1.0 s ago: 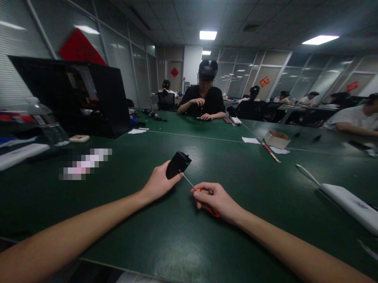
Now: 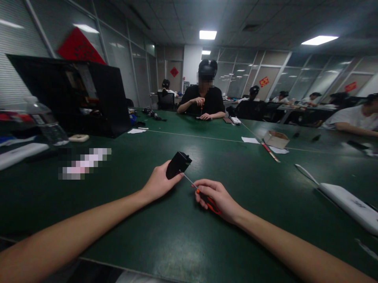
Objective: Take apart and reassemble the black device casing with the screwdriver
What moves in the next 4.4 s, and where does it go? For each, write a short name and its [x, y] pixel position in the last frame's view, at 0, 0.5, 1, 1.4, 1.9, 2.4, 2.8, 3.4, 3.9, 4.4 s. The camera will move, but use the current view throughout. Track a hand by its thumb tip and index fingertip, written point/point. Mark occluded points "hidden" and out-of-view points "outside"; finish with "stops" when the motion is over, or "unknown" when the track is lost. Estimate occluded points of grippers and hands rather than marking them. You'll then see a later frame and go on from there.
black device casing: [178, 165] [178, 165] [178, 165] [178, 164] [174, 161] [183, 177] [186, 180] [189, 186] [188, 179] [186, 179]
flat black casing cover: [181, 167] [181, 166] [181, 167] [181, 166] [177, 161] [184, 179] [186, 178] [187, 184] [184, 174] [183, 174]
orange and black screwdriver: [199, 192] [198, 191] [198, 192] [199, 192] [206, 188] [211, 188] [213, 184] [220, 178] [211, 172] [212, 171]
left hand: [183, 173]/[180, 168] [183, 173]/[180, 169] [183, 173]/[180, 169] [183, 172]/[180, 169] [174, 160]/[181, 164] [188, 188]/[189, 173] [184, 186]/[184, 171] [195, 192]/[196, 179] [187, 185]/[187, 173] [185, 185]/[188, 169]
right hand: [196, 186]/[192, 187] [195, 189]/[192, 187] [195, 188]/[192, 185] [193, 192]/[193, 184] [194, 189]/[193, 185] [193, 191]/[195, 179] [197, 187]/[197, 177] [213, 168]/[211, 176] [210, 174]/[203, 172] [209, 175]/[205, 167]

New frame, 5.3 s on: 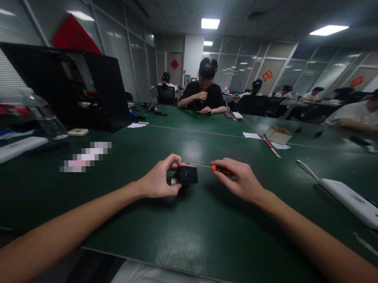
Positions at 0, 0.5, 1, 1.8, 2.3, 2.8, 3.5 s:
black device casing: [188, 175] [188, 177] [187, 180] [186, 185] [185, 192] [184, 191] [183, 191]
orange and black screwdriver: [215, 168] [223, 173] [229, 173] [220, 179] [217, 190] [210, 189] [204, 188]
right hand: [216, 173]/[210, 166] [226, 177]/[221, 169] [232, 175]/[226, 167] [227, 187]/[217, 182] [217, 195]/[213, 193] [208, 193]/[204, 191] [209, 191]/[204, 187]

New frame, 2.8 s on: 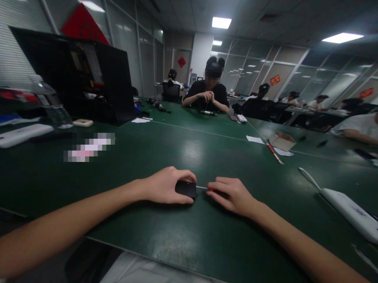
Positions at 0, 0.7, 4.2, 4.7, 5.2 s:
flat black casing cover: hidden hidden [180, 160] [182, 169] [181, 172]
orange and black screwdriver: [211, 189] [206, 188] [209, 203] stops
left hand: [192, 204]/[197, 184] [180, 200]/[190, 184] [188, 172]/[189, 167] [186, 183]/[189, 175] [183, 196]/[187, 181]

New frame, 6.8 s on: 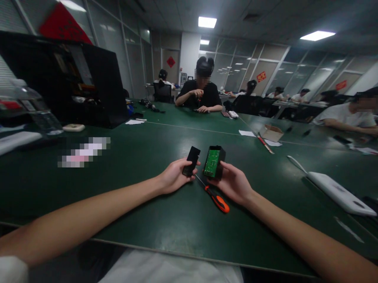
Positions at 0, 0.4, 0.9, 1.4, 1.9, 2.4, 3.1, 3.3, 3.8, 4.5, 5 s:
black device casing: [214, 163] [213, 164] [212, 165] [208, 166] [206, 167] [213, 162] [209, 163] [206, 164] [203, 165] [199, 158] [195, 161]
flat black casing cover: [191, 161] [193, 158] [198, 162] [200, 164] [202, 166] [213, 160] [209, 163] [206, 163] [203, 164] [199, 158] [196, 161]
left hand: [193, 161]/[198, 160] [195, 161]/[199, 153] [202, 166]/[203, 153] [205, 169]/[204, 154] [210, 180]/[209, 151] [200, 166]/[203, 158] [197, 164]/[198, 157] [194, 159]/[196, 156] [191, 156]/[196, 158] [205, 170]/[206, 163] [208, 180]/[209, 165]
right hand: [219, 161]/[211, 160] [215, 165]/[209, 158] [210, 167]/[209, 156] [206, 169]/[204, 157] [204, 169]/[206, 159] [217, 162]/[215, 158] [217, 158]/[210, 161] [214, 161]/[209, 162] [213, 162]/[207, 163] [208, 170]/[205, 167] [203, 175]/[200, 176]

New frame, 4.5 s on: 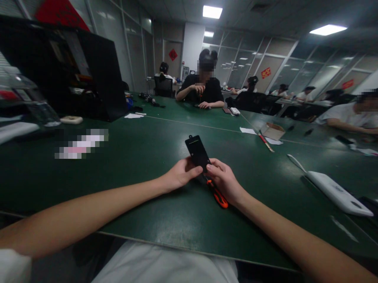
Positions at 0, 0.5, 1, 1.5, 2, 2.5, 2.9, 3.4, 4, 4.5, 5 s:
black device casing: [198, 154] [194, 157] [188, 150] [182, 145] stops
flat black casing cover: [198, 154] [195, 157] [190, 151] [184, 145] [185, 145] [186, 145] stops
orange and black screwdriver: [211, 186] [211, 186] [211, 186] [209, 172] [210, 167] [211, 166] [211, 170] stops
left hand: [203, 166]/[205, 159] [206, 176]/[208, 162] [197, 167]/[197, 160] [191, 157]/[191, 151] [191, 158]/[190, 151] [191, 158]/[187, 154] stops
right hand: [206, 166]/[204, 163] [201, 171]/[199, 172] [199, 178]/[192, 171] [209, 179]/[203, 171] [212, 171]/[205, 165] [212, 171]/[206, 165] [209, 170]/[204, 167] stops

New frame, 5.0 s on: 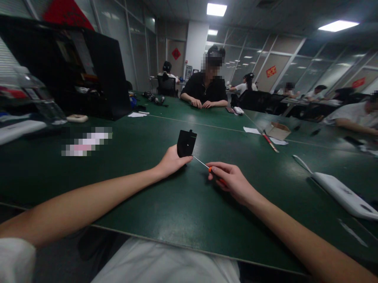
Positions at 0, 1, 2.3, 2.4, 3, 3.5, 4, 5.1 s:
orange and black screwdriver: [212, 171] [211, 169] [215, 164] stops
left hand: [193, 158]/[189, 152] [192, 159]/[189, 153] [193, 149]/[189, 153] [194, 149]/[189, 154] [195, 152]/[191, 155] [195, 154]/[192, 151] stops

